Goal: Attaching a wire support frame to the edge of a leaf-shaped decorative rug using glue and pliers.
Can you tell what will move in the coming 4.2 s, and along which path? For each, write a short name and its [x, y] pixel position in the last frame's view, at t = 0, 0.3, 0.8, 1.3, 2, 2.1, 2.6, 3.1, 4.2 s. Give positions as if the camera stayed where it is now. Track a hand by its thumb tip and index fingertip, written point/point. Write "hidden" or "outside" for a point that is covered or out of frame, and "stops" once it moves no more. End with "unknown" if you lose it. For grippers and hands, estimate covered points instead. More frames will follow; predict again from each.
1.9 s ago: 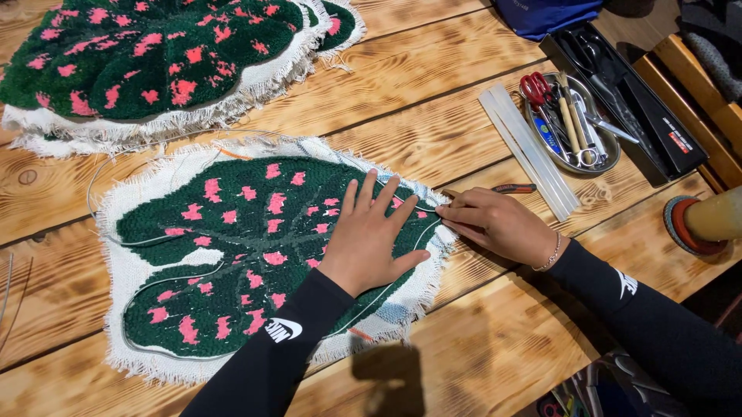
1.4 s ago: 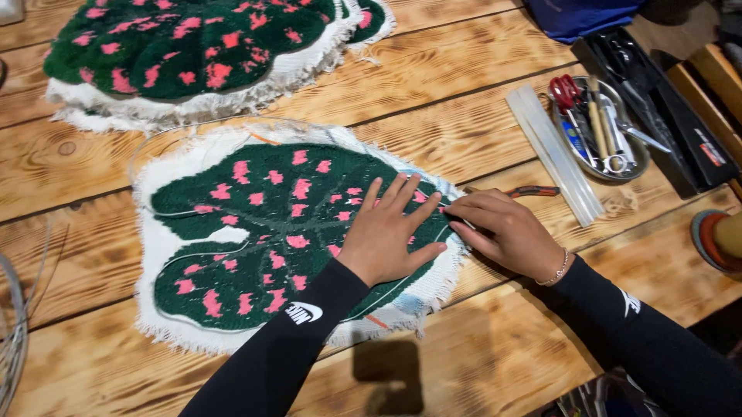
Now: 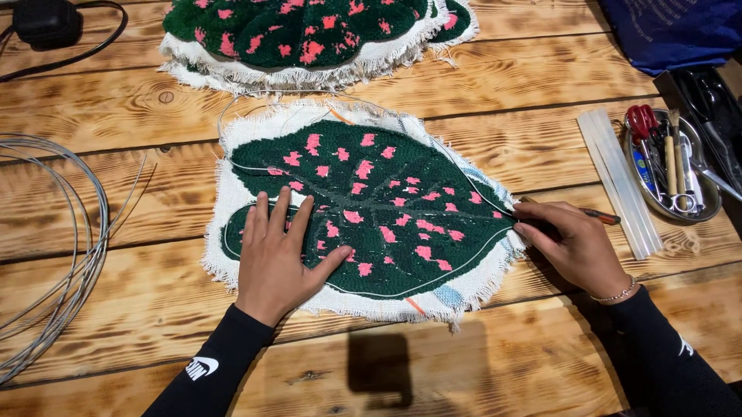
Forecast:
left hand: [348, 252]/[307, 198] [351, 252]/[312, 200] [353, 251]/[315, 200] [351, 251]/[314, 201] [391, 125]/[391, 102] [392, 102]/[389, 88] [398, 129]/[378, 112] [426, 155]/[407, 132] [435, 158]/[397, 147]
right hand: [519, 231]/[518, 208] [517, 229]/[516, 206] [531, 228]/[549, 182] [439, 229]/[474, 168] [426, 239]/[455, 176] [426, 240]/[455, 177] [428, 238]/[451, 175] [427, 237]/[452, 176] [449, 232]/[509, 159]

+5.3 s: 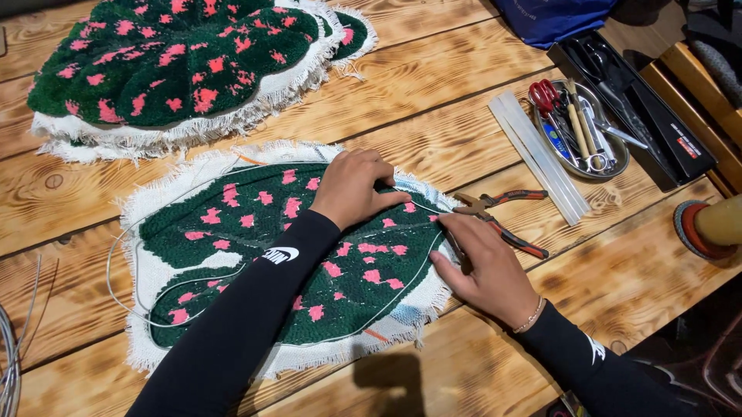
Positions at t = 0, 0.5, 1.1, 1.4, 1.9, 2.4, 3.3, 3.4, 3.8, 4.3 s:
leaf-shaped wire frame: [276, 254] [261, 242] [265, 235] [264, 230] [258, 215] [256, 214] [258, 207] [260, 210] [266, 220] [264, 240]
left hand: [407, 200]/[383, 188] [413, 202]/[392, 185] [418, 202]/[397, 185] [420, 198]/[400, 181] [425, 200]/[404, 178] [421, 199]/[411, 181] [423, 198]/[403, 182] [425, 197]/[403, 181] [394, 173]/[392, 166] [403, 186]/[381, 173]
right hand: [433, 257]/[441, 218] [418, 265]/[439, 215] [419, 261]/[439, 208] [421, 260]/[439, 210] [420, 262]/[440, 209] [419, 261]/[443, 202] [419, 261]/[442, 204] [419, 260]/[445, 202] [420, 263]/[453, 196] [417, 264]/[441, 204]

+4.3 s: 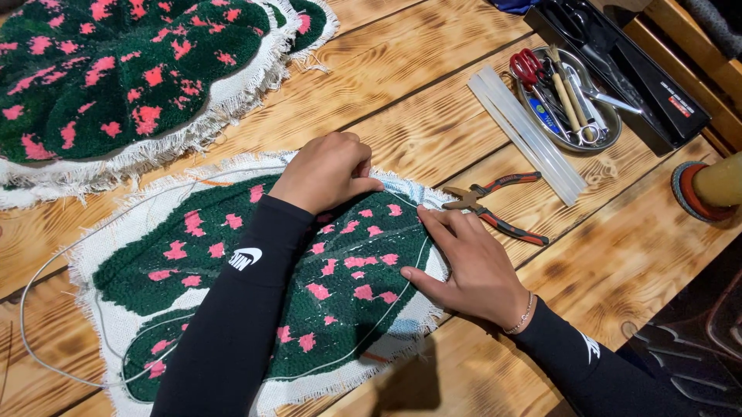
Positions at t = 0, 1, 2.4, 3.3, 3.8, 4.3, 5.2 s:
left hand: [380, 190]/[354, 178] [360, 198]/[357, 176] [377, 176]/[360, 194] [346, 181]/[343, 175] [341, 182]/[331, 177] [324, 176]/[312, 171] [321, 179]/[298, 177]
right hand: [404, 275]/[422, 206] [398, 272]/[398, 197] [397, 270]/[396, 200] [394, 274]/[387, 195] [393, 275]/[375, 195] [392, 277]/[368, 192] [337, 262]/[363, 197]

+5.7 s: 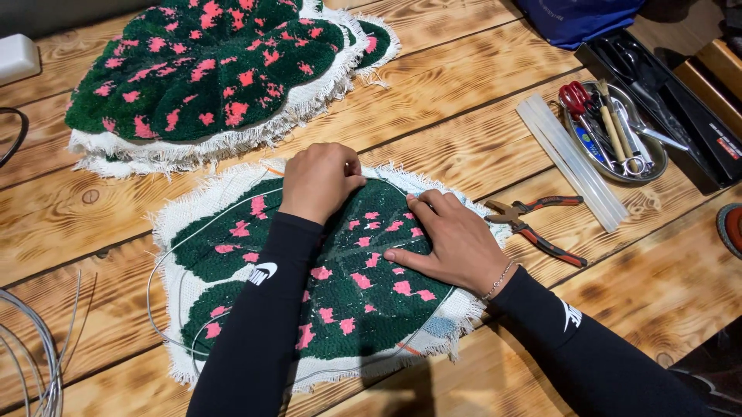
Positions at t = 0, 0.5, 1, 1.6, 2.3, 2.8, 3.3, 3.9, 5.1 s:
left hand: [366, 181]/[350, 177] [346, 187]/[343, 180] [347, 186]/[349, 177] [346, 186]/[355, 183] [337, 175]/[347, 176] [316, 167]/[322, 162] [316, 166]/[314, 161] [328, 172]/[314, 170] [286, 192]/[286, 165]
right hand: [388, 260]/[414, 201] [373, 251]/[399, 187] [374, 255]/[395, 180] [374, 257]/[393, 184] [374, 256]/[391, 183] [373, 255]/[391, 175] [352, 256]/[361, 180] stops

